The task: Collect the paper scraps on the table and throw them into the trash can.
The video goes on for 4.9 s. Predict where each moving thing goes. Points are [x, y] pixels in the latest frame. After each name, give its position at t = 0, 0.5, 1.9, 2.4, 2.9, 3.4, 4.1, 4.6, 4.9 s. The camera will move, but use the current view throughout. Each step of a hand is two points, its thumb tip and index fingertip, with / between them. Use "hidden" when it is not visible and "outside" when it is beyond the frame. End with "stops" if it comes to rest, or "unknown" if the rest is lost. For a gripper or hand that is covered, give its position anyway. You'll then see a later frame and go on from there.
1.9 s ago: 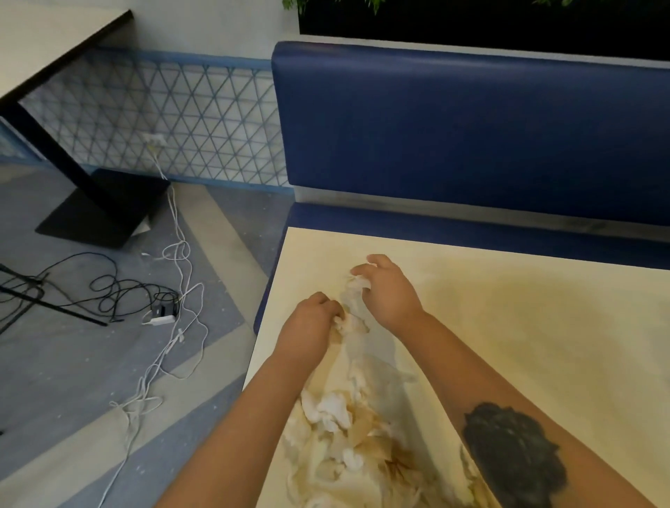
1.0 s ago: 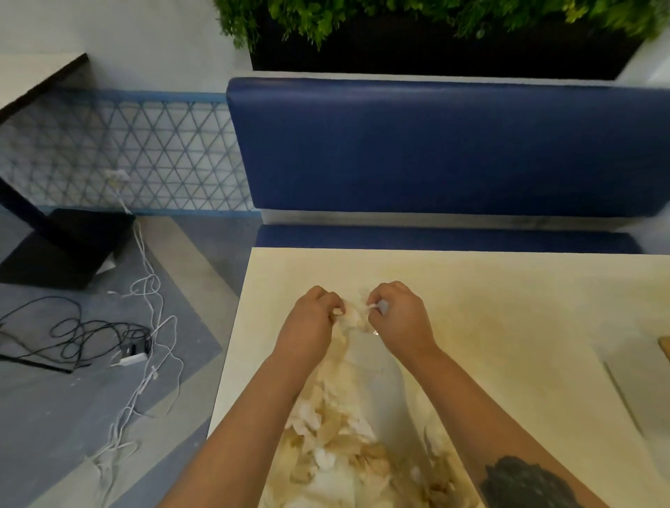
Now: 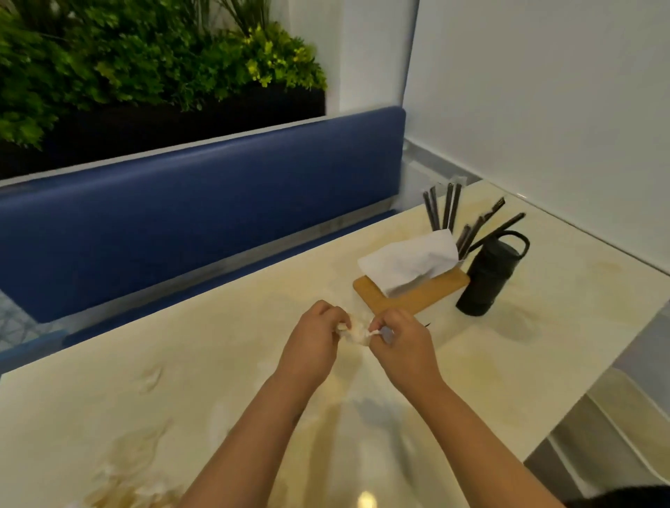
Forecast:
crumpled white tissue scrap: [343, 330] [517, 334] outside [669, 407] hidden hidden hidden hidden hidden
small white paper scrap: [381, 333] [562, 349] outside outside hidden hidden hidden hidden hidden
left hand: [331, 332]/[349, 326] [504, 329]/[520, 325] outside [660, 385]/outside outside outside outside [592, 338]/[603, 322] [484, 342]/[493, 324]
right hand: [373, 335]/[372, 333] [552, 348]/[553, 343] outside outside outside outside outside [622, 343]/[627, 331] [503, 342]/[503, 328]

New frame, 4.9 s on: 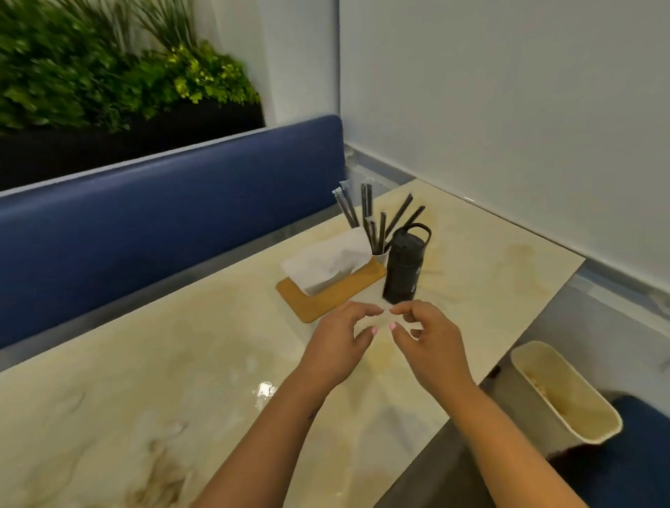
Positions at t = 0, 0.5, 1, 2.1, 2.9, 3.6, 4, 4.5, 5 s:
crumpled beige paper scrap: hidden hidden [135, 487] [162, 448] [181, 448] [256, 405] [377, 359] [528, 343] [645, 360]
crumpled off-white paper scrap: hidden hidden hidden outside outside [221, 432] [340, 382] [483, 355] [583, 366]
left hand: [376, 325]/[385, 308] [176, 408]/[188, 386] [76, 494]/[91, 464] outside/[182, 480] outside/[167, 491] [223, 437]/[230, 416] [342, 387]/[348, 366] [485, 358]/[489, 343] [582, 362]/[588, 349]
right hand: [392, 322]/[390, 310] [206, 399]/[200, 385] [147, 503]/[125, 486] [176, 449]/[154, 445] [189, 451]/[169, 447] [260, 409]/[247, 401] [385, 367]/[369, 353] [533, 352]/[523, 338] [662, 375]/[650, 354]

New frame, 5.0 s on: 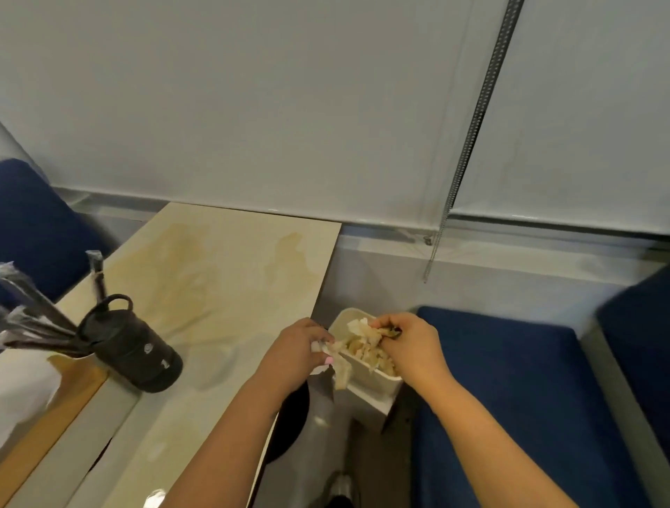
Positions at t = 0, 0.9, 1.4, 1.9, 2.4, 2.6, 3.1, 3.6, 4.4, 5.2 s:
crumpled beige paper scrap: [367, 331] [396, 290] [382, 304] hidden hidden hidden hidden hidden hidden hidden
crumpled off-white paper scrap: [335, 361] [367, 318] hidden hidden hidden hidden hidden hidden hidden hidden
left hand: [331, 359]/[334, 340] [365, 308]/[370, 303] [354, 315]/[363, 309] [360, 308]/[366, 300] [361, 299]/[368, 287] [354, 307]/[359, 292] [266, 345]/[271, 324] [38, 492]/[44, 456] outside outside
right hand: [383, 337]/[368, 324] [404, 297]/[395, 285] [392, 307]/[384, 298] [383, 311]/[378, 301] [380, 301]/[375, 288] [375, 302]/[369, 287] [293, 337]/[285, 317] [58, 472]/[30, 458] outside outside

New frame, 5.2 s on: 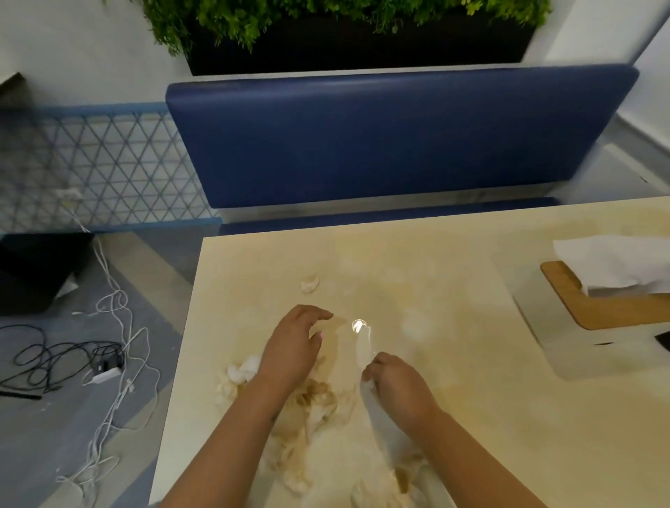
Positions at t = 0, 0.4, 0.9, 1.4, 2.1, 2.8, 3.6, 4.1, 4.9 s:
small cream paper scrap: [310, 283] [310, 283] [322, 290] [388, 306] [634, 365] outside outside hidden hidden
small white paper wad: [367, 378] [387, 352] [410, 348] [462, 358] outside outside outside outside hidden
left hand: [320, 329]/[331, 313] [317, 290]/[325, 275] [311, 288]/[322, 287] [374, 307]/[395, 304] [621, 362]/[651, 369] outside outside outside outside
right hand: [379, 384]/[362, 379] [394, 348]/[375, 344] [415, 350]/[395, 342] [467, 365]/[447, 353] outside outside outside outside outside

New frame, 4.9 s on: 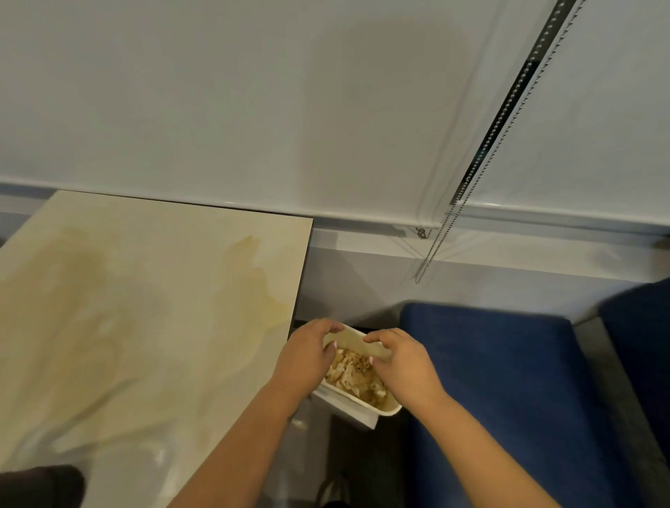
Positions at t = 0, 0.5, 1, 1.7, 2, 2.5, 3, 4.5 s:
left hand: [334, 340]/[342, 323] [283, 430]/[294, 404] outside unknown
right hand: [371, 354]/[361, 335] [326, 447]/[316, 408] outside unknown

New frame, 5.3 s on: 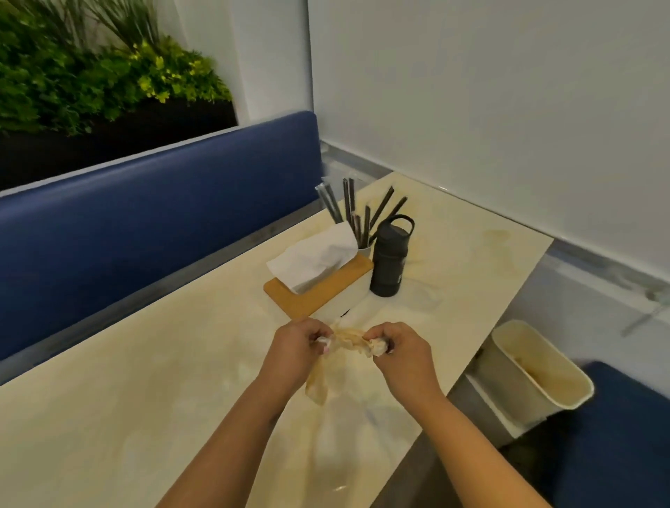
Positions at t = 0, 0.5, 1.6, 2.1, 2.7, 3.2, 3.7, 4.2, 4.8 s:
crumpled tan and white napkin: [367, 344] [534, 324] [653, 322] [624, 323] [579, 332] hidden hidden hidden hidden
long tan and white paper scrap: [321, 355] [480, 326] [583, 309] [543, 332] hidden hidden hidden hidden hidden
left hand: [323, 346]/[334, 340] [484, 317]/[491, 312] [584, 307]/[590, 302] [543, 324]/[553, 324] [536, 316]/[549, 316] [559, 310]/[566, 304] [580, 305]/[588, 296] [549, 305]/[554, 293] [426, 305]/[428, 290]
right hand: [370, 352]/[362, 342] [538, 332]/[534, 318] [652, 333]/[657, 315] [625, 331]/[624, 316] [588, 338]/[576, 322] [591, 328]/[587, 315] [607, 316]/[608, 300] [576, 319]/[579, 297] [457, 313]/[458, 289]

